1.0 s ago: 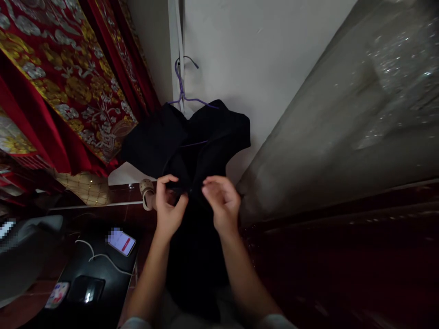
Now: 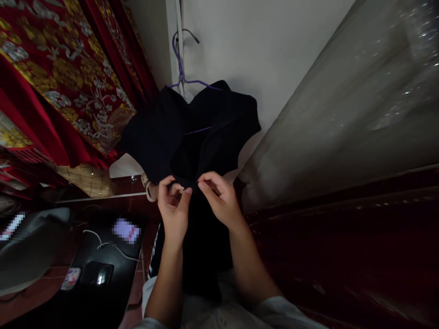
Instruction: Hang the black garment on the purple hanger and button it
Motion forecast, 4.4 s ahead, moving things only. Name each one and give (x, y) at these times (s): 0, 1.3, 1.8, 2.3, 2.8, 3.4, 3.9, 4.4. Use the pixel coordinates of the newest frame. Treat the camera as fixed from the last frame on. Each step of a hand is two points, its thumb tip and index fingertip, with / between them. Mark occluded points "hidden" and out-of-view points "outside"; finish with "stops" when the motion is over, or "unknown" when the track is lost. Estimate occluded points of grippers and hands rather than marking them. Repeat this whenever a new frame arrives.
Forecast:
black garment: (192, 169) (196, 174) (190, 180) (191, 193) (189, 205) (184, 202) (187, 196) (188, 167)
left hand: (189, 186)/(176, 178) (188, 108)/(184, 104) (116, 96)/(119, 105) (154, 137)/(155, 141) (188, 155)/(183, 171) (155, 171)/(153, 175) (155, 122)/(161, 111) (140, 105)/(136, 106)
right hand: (199, 182)/(197, 184) (180, 98)/(187, 103) (182, 146)/(179, 147) (168, 166)/(166, 148) (194, 150)/(187, 151) (191, 127)/(196, 132) (203, 130)/(204, 131) unknown

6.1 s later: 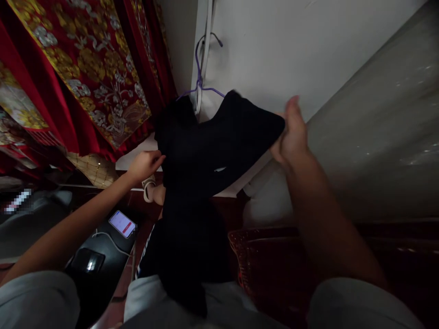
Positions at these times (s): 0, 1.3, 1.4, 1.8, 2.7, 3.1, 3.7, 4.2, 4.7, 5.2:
black garment: (195, 174) (178, 201) (177, 202) (189, 191) (200, 182) (198, 174) (199, 181) (204, 166) (199, 177) (199, 188)
purple wire hanger: (200, 91) (156, 141) (146, 139) (159, 117) (221, 78) stops
left hand: (164, 156)/(158, 164) (138, 162)/(148, 152) (124, 152)/(133, 146) (154, 121)/(153, 111) (194, 166)/(188, 168) (205, 194)/(200, 194) (193, 195)/(193, 194) (224, 186)/(225, 182) (208, 111)/(203, 118) (169, 163)/(174, 168)
right hand: (274, 98)/(246, 117) (199, 143)/(195, 132) (203, 135)/(202, 138) (231, 124)/(230, 138) (263, 117)/(272, 112) (205, 179)/(205, 195) (196, 191)/(201, 210) (225, 82)/(223, 116) (204, 127)/(202, 143) (220, 174)/(218, 192)

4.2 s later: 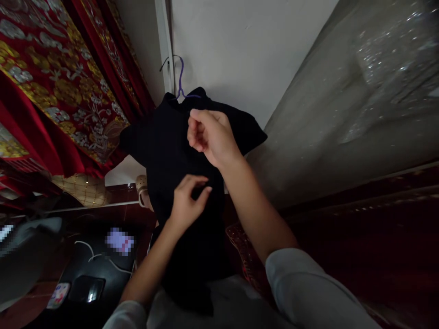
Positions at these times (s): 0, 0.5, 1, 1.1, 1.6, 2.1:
black garment: (185, 172) (183, 182) (186, 192) (189, 196) (188, 220) (179, 205)
left hand: (208, 187)/(208, 183) (179, 125)/(177, 131) (156, 174)/(162, 178) (160, 172)/(162, 174) (187, 164)/(194, 157) (151, 189)/(146, 188)
right hand: (186, 103)/(191, 128) (181, 138)/(182, 152) (202, 177)/(203, 194) (203, 182)/(208, 199) (186, 173)/(186, 177) (181, 132)/(177, 124)

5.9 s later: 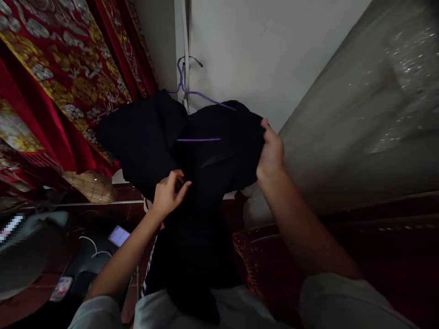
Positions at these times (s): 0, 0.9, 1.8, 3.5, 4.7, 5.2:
black garment: (193, 183) (190, 181) (193, 185) (191, 192) (201, 212) (181, 206)
left hand: (189, 182)/(186, 171) (184, 205)/(164, 188) (192, 208)/(194, 208) (134, 118)/(137, 125) unknown
right hand: (262, 117)/(246, 120) (185, 197)/(185, 190) (195, 196)/(193, 199) (190, 168)/(190, 170) (197, 157)/(213, 158) (182, 135)/(188, 139)

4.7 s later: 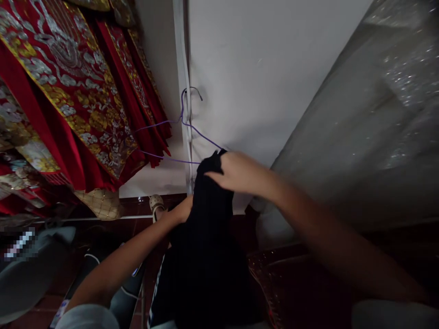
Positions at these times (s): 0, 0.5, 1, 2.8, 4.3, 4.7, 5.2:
black garment: (207, 233) (188, 224) (197, 222) (211, 197) (187, 216) (175, 232) (179, 229)
purple wire hanger: (182, 126) (182, 126) (200, 122) (190, 123) (129, 132) (119, 170) (144, 171)
right hand: (201, 176)/(217, 177) (187, 153)/(193, 157) (215, 162)/(224, 166) unknown

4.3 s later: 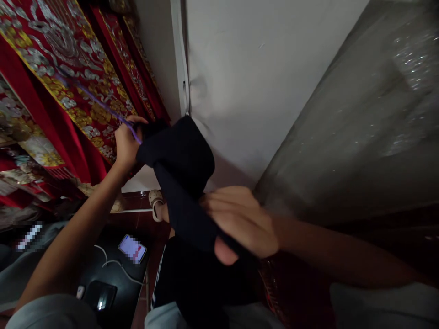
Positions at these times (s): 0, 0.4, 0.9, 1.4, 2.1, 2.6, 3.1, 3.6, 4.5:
black garment: (189, 206) (177, 221) (181, 218) (177, 234) (193, 189) (207, 190) (199, 193) (196, 196) (200, 187)
purple wire hanger: (129, 125) (121, 163) (145, 164) (141, 175) (207, 90) (192, 113) (194, 117) stops
left hand: (141, 130)/(150, 127) (147, 129)/(141, 122) (152, 155)/(160, 148) (164, 168)/(145, 177) (152, 182)/(137, 165) (209, 194)/(206, 194) (198, 213)/(174, 193) (197, 215)/(200, 214) (214, 214)/(223, 215)
right hand: (180, 253)/(191, 232) (174, 268)/(174, 260) (167, 257)/(159, 228) (190, 160)/(185, 151) (269, 117)/(258, 125) (270, 120)/(268, 123) (196, 211)/(195, 204) (201, 209)/(199, 208) (206, 99)/(209, 106)

